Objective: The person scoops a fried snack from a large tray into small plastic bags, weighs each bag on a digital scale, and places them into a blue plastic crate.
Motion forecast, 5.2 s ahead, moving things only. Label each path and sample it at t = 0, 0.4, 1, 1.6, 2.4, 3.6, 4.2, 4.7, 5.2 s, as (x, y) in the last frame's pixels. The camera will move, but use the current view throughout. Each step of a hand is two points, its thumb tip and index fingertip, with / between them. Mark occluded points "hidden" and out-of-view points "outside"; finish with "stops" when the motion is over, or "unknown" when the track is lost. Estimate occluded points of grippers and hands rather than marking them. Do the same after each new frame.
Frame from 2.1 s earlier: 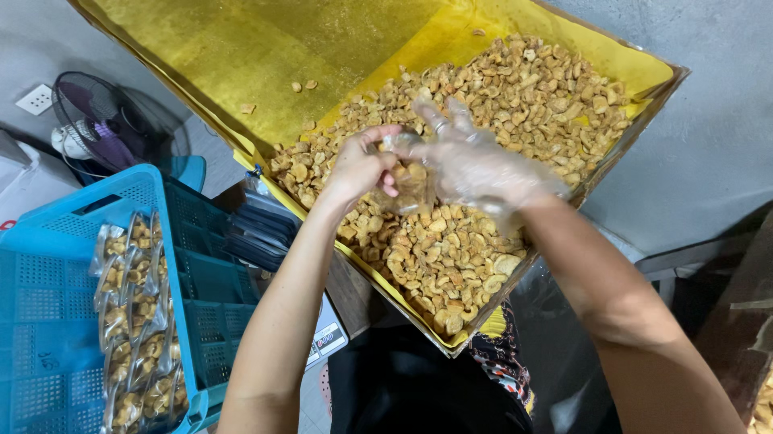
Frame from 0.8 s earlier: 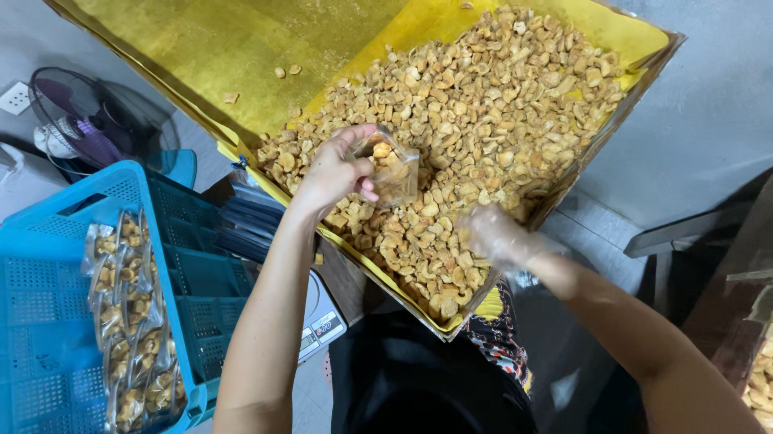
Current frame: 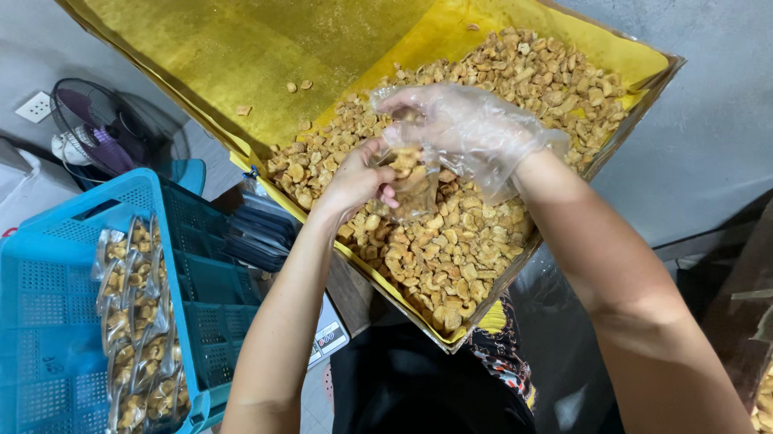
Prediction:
clear plastic snack pouch: (407, 183) (406, 182) (404, 189) (359, 175) (371, 190) (267, 283) (270, 283) (272, 283) (272, 231)
left hand: (397, 175)/(400, 147) (388, 170)/(392, 138) (387, 176)/(398, 143) (334, 165)/(342, 131) (347, 182)/(358, 150) (240, 297)/(228, 288) (338, 369)/(325, 361) (269, 305)/(239, 280) (210, 230)/(203, 245)
right hand: (393, 140)/(381, 111) (430, 177)/(404, 136) (410, 177)/(395, 144) (446, 230)/(433, 224) (415, 139)/(404, 133) (446, 214)/(441, 197) (448, 215)/(446, 197) (447, 220)/(442, 201) (417, 228)/(411, 215)

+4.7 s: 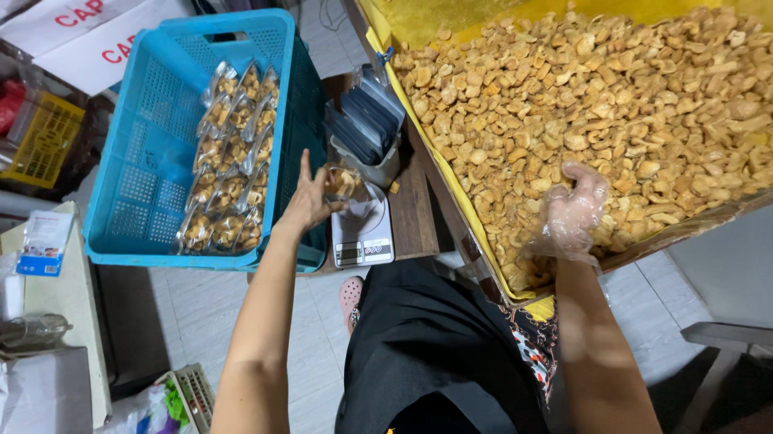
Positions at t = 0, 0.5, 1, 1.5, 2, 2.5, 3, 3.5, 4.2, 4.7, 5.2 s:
clear plastic snack pouch: (347, 188) (376, 134) (495, 114) (514, 131) (526, 130) (516, 144) (522, 142) (527, 129) (539, 137) (537, 138) (547, 136)
left hand: (344, 205)/(326, 170) (334, 104)/(320, 117) (510, 48)/(499, 57) (544, 86)/(530, 79) (564, 50)/(567, 32) (570, 98)/(563, 94) (573, 112)/(577, 98) (587, 27)/(565, 16) (606, 98)/(591, 90) (573, 112)/(566, 114) (588, 119)/(603, 114)
right hand: (561, 192)/(566, 171) (529, 187)/(526, 172) (549, 167)/(524, 157) (567, 175)/(540, 164) (589, 173)/(561, 166) (571, 175)/(542, 168) (574, 174)/(546, 164) (592, 173)/(565, 163) (589, 174)/(559, 165) stops

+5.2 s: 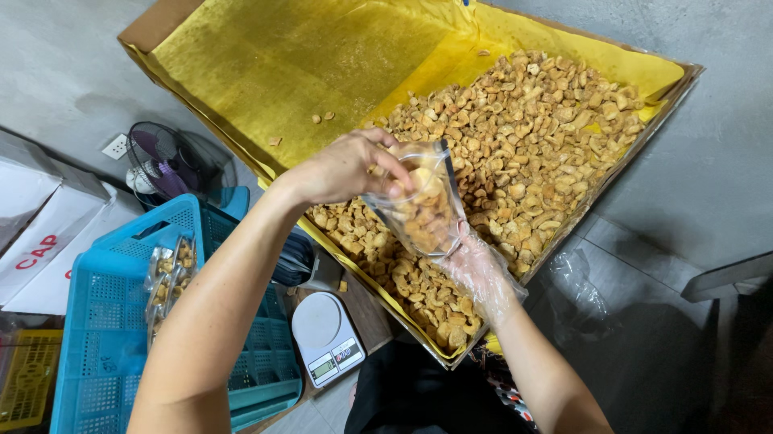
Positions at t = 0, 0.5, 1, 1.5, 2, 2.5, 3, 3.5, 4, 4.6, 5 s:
clear plastic snack pouch: (419, 203) (419, 199) (385, 239) (369, 395) (371, 404) (393, 384) (359, 398) (7, 395) (111, 412) (182, 405) (133, 421)
left hand: (393, 201)/(405, 192) (410, 169)/(397, 177) (368, 208)/(354, 216) (362, 337)/(354, 335) (366, 321)/(364, 316) (349, 333)/(342, 333) (336, 345)/(356, 329) (21, 399)/(21, 362) (96, 410)/(100, 402) (184, 408)/(182, 399) (151, 329)/(152, 344)
right hand: (464, 222)/(444, 223) (463, 225)/(446, 221) (439, 252)/(437, 228) (370, 332)/(362, 319) (374, 322)/(378, 333) (404, 307)/(393, 312) (348, 325)/(348, 325) (43, 336)/(1, 306) (102, 391)/(98, 400) (176, 373)/(153, 375) (235, 241)/(223, 232)

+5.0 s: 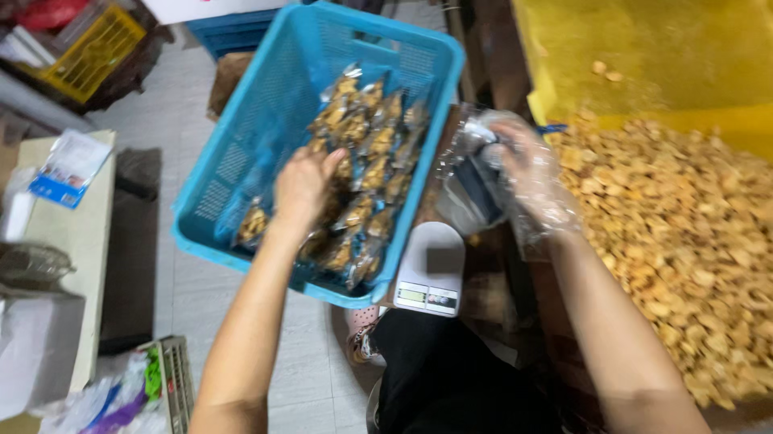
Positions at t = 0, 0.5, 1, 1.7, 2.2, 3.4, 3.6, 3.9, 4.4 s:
clear plastic snack pouch: hidden (438, 193) (459, 178) (636, 239) (633, 237) (655, 244) (695, 257) (702, 270) (693, 255)
left hand: (338, 158)/(322, 168) (447, 179)/(446, 185) (460, 168)/(462, 183) (625, 291)/(620, 286) (628, 289)/(624, 291) (612, 285)/(640, 279) (629, 295)/(684, 283) (642, 298)/(702, 268) (610, 208)/(606, 194)
right hand: (500, 153)/(494, 132) (675, 285)/(677, 271) (680, 286)/(678, 271) (657, 292)/(646, 290) (665, 299)/(644, 288) (678, 295)/(663, 296) (709, 305)/(689, 299) (723, 300)/(706, 294) (767, 322)/(757, 304)

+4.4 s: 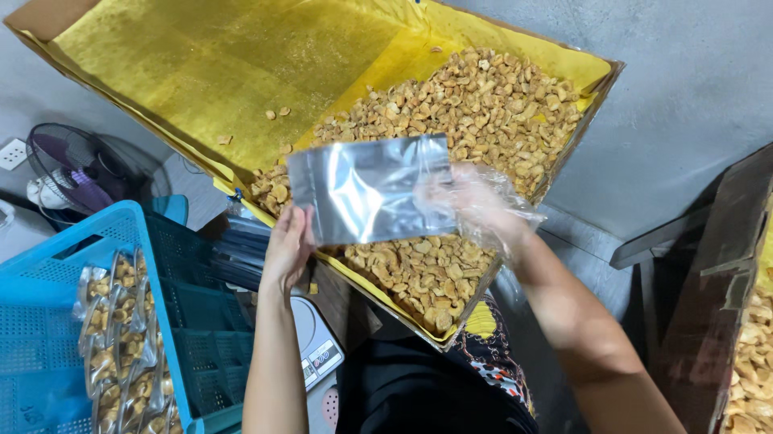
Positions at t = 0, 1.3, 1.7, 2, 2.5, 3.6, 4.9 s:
clear plastic snack pouch: (370, 189) (386, 204) (392, 200) (377, 191) (299, 185) (298, 191) (397, 181)
left hand: (299, 208)/(303, 196) (329, 220)/(335, 218) (334, 212)/(328, 203) (370, 202)/(374, 196) (284, 208)/(290, 155) (277, 213)/(286, 169) (396, 173)/(386, 139)
right hand: (428, 192)/(427, 183) (439, 197)/(438, 205) (434, 196)/(430, 194) (386, 198)/(375, 186) (395, 141)/(405, 105) (401, 210)/(400, 183) (394, 99)/(408, 89)

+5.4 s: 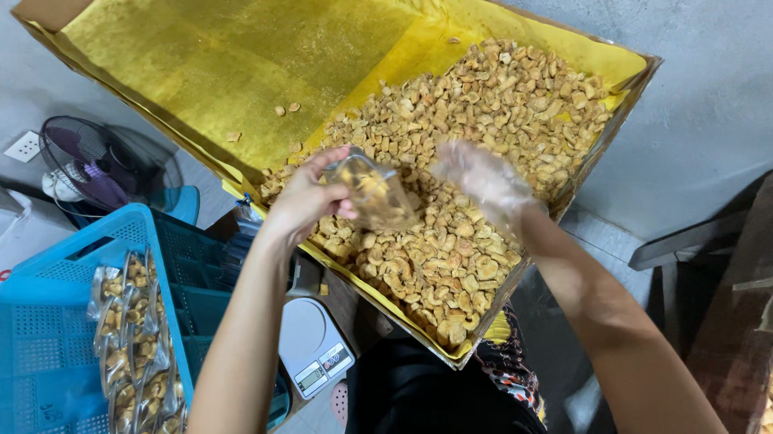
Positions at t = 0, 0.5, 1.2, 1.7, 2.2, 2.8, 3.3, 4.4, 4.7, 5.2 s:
clear plastic snack pouch: (374, 193) (334, 206) (349, 210) (386, 203) (388, 192) (336, 189) (321, 194) (391, 192) stops
left hand: (353, 194)/(351, 152) (308, 218)/(311, 173) (327, 221)/(327, 176) (375, 199)/(370, 158) (374, 179)/(371, 147) (308, 191)/(319, 155) (295, 195)/(300, 159) (374, 176)/(373, 144) stops
right hand: (440, 163)/(438, 164) (400, 252)/(400, 204) (418, 244)/(403, 222) (410, 102)/(410, 77) (369, 112)/(365, 96) (403, 212)/(404, 182) (395, 235)/(400, 198) (354, 112)/(343, 97) (394, 172)/(371, 149) (386, 151)/(389, 107)

